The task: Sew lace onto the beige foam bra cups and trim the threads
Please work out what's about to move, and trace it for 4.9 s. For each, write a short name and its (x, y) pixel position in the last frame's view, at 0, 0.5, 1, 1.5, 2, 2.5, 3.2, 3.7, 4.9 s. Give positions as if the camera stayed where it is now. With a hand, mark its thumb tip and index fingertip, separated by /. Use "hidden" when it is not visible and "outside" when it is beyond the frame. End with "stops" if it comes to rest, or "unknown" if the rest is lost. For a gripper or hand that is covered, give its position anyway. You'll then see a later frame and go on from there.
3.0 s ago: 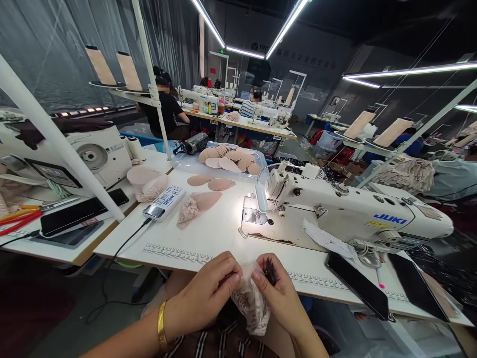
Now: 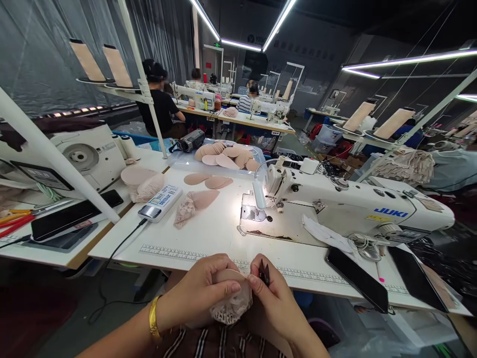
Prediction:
beige foam bra cup: (227, 279) (225, 276) (224, 275) (225, 277) (225, 278) (222, 276) (227, 295) (234, 311) (226, 315)
pale pink lace piece: (233, 302) (234, 297) (238, 295) (235, 294) (239, 293) (236, 290) (243, 297) (216, 273) (236, 272)
black thread snips: (264, 273) (270, 281) (276, 266) (268, 284) (271, 275) (267, 289) (271, 276) (276, 279) (278, 313)
left hand: (240, 284)/(238, 287) (239, 273)/(234, 280) (237, 269)/(230, 278) (236, 273)/(233, 279) (234, 275)/(234, 280) (234, 272)/(233, 278) (231, 270)/(237, 282) (237, 281)/(235, 274) (239, 293)/(235, 275)
right hand: (249, 275)/(255, 285) (257, 271)/(254, 271) (263, 262)/(261, 271) (251, 281)/(249, 275) (258, 267)/(260, 282) (252, 280)/(249, 285) (259, 274)/(259, 280) (260, 281)/(262, 286) (261, 300)/(257, 312)

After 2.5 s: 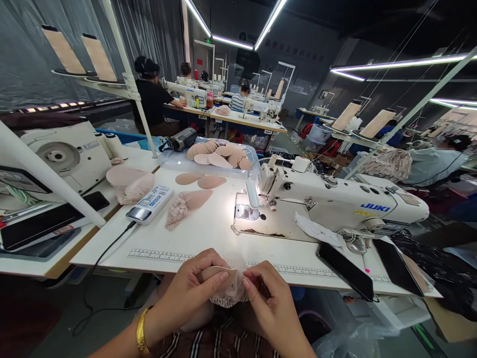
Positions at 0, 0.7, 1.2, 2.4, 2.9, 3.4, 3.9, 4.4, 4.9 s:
beige foam bra cup: (216, 277) (221, 297) (229, 313) (221, 317) (218, 306) (217, 322) (216, 306) (213, 287) (220, 300)
pale pink lace piece: (231, 290) (238, 297) (210, 275) (230, 273) (221, 268) (226, 273) (222, 266) (209, 247) (229, 260)
black thread snips: (262, 287) (265, 275) (270, 278) (273, 311) (260, 283) (265, 306) (262, 297) (259, 289) (256, 282)
left hand: (228, 273)/(228, 279) (225, 271)/(232, 283) (232, 281)/(229, 274) (233, 294)/(229, 276) (231, 282)/(229, 274) (234, 289)/(230, 269) (236, 274)/(229, 270) (216, 244)/(214, 259) (232, 260)/(216, 280)
right hand: (247, 280)/(244, 284) (253, 274)/(254, 279) (255, 281)/(257, 285) (255, 299)/(252, 311) (252, 287)/(245, 285) (250, 301)/(247, 317) (256, 293)/(251, 306) (251, 290)/(253, 303) (244, 277)/(243, 289)

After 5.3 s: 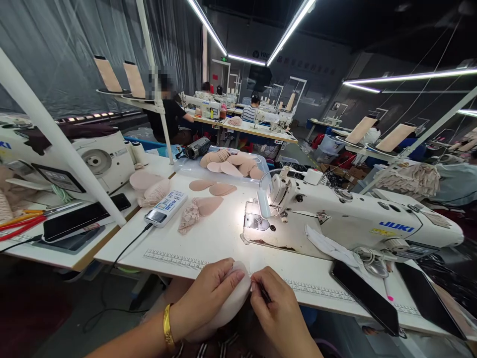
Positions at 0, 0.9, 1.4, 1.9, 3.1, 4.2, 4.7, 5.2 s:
beige foam bra cup: (231, 296) (225, 320) (225, 318) (222, 322) (223, 315) (223, 162) hidden hidden
pale pink lace piece: (240, 270) (244, 276) (244, 280) (243, 283) (239, 271) (194, 268) (221, 268) (223, 220)
beige foam bra cup with lace: (198, 211) (198, 211) (198, 211) (198, 211) (198, 211) (198, 211) (198, 211) (189, 218)
black thread snips: (263, 292) (259, 288) (251, 285) (297, 271) (280, 295) (227, 166) (235, 242) (235, 217)
left hand: (245, 269)/(227, 285) (246, 276)/(235, 296) (244, 279)/(237, 300) (243, 279)/(226, 298) (242, 268)/(227, 289) (188, 231)/(198, 246) (200, 234)/(204, 247) (174, 212)/(171, 220)
right hand: (254, 286)/(252, 295) (255, 294)/(250, 275) (253, 291)/(243, 275) (288, 272)/(283, 253) (270, 288)/(273, 258) (220, 161)/(221, 158) (221, 235)/(230, 245) (225, 209)/(230, 209)

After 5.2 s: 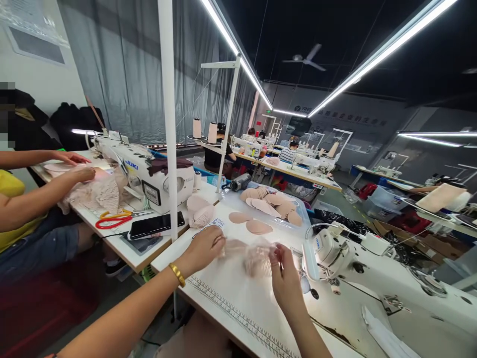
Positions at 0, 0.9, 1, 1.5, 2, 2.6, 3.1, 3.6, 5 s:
pale pink lace piece: (261, 261) (262, 245) stops
beige foam bra cup with lace: (231, 248) (245, 357) outside outside outside outside outside stops
black thread snips: (281, 264) (283, 354) (289, 355) (299, 354) outside (304, 357) outside (286, 351) outside
left hand: (225, 240)/(221, 246) (261, 338)/(261, 313) (260, 326)/(262, 332) (262, 308)/(259, 315) (270, 335)/(263, 341) (275, 338)/(269, 341) (274, 335)/(268, 342) (278, 339)/(272, 346) (270, 327)/(268, 339)
right hand: (273, 252)/(275, 251) (263, 338)/(264, 341) (269, 340)/(268, 353) (284, 339)/(280, 356) (289, 341)/outside (293, 348)/outside outside/(296, 331) outside/(285, 338) (286, 352)/(285, 337)

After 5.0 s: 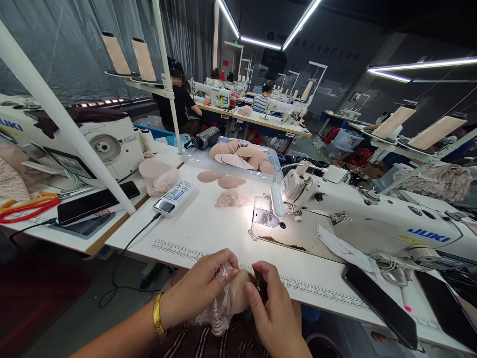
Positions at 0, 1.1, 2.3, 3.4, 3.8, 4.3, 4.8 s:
beige foam bra cup with lace: (227, 298) (225, 299) (226, 303) (225, 301) (226, 309) (235, 301) (250, 273)
black thread snips: (259, 284) (248, 278) (256, 289) (251, 279) (247, 279) (269, 292) (278, 276)
left hand: (236, 268)/(235, 276) (239, 268)/(236, 279) (241, 273)/(237, 281) (245, 275)/(240, 280) (247, 278)/(238, 281) (243, 268)/(238, 276) (239, 293)/(248, 266)
right hand: (251, 281)/(251, 270) (255, 281)/(247, 273) (248, 284)/(246, 288) (254, 283)/(251, 274) (254, 283)/(247, 274) (254, 281)/(258, 300) (272, 263)/(268, 277)

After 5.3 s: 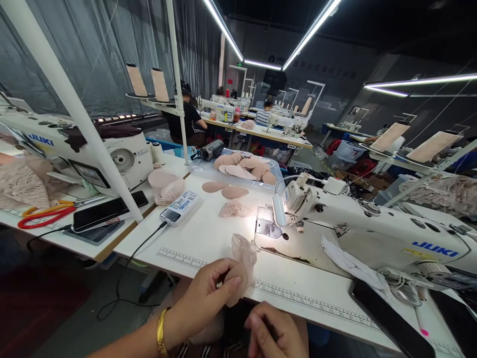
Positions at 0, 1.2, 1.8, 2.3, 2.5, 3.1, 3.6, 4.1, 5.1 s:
beige foam bra cup with lace: (240, 266) (249, 295) (250, 289) (250, 287) (250, 288) (247, 291) (243, 299) (239, 295) (239, 294)
black thread snips: hidden (260, 288) (253, 284) (251, 283) (250, 284) (249, 287) (280, 293) (268, 295) (266, 294)
left hand: (247, 275)/(242, 287) (246, 280)/(250, 286) (243, 283)/(248, 292) (242, 284)/(247, 295) (241, 285)/(246, 296) (246, 293)/(246, 308) (244, 275)/(243, 286) (247, 279)/(246, 288) (248, 282)/(246, 291)
right hand: (248, 310)/(246, 328) (262, 293)/(259, 278) (260, 299)/(252, 284) (260, 296)/(250, 283) (262, 296)/(251, 285) (259, 299)/(248, 286) (266, 286)/(267, 299) (261, 291)/(256, 284) (258, 285)/(258, 293)

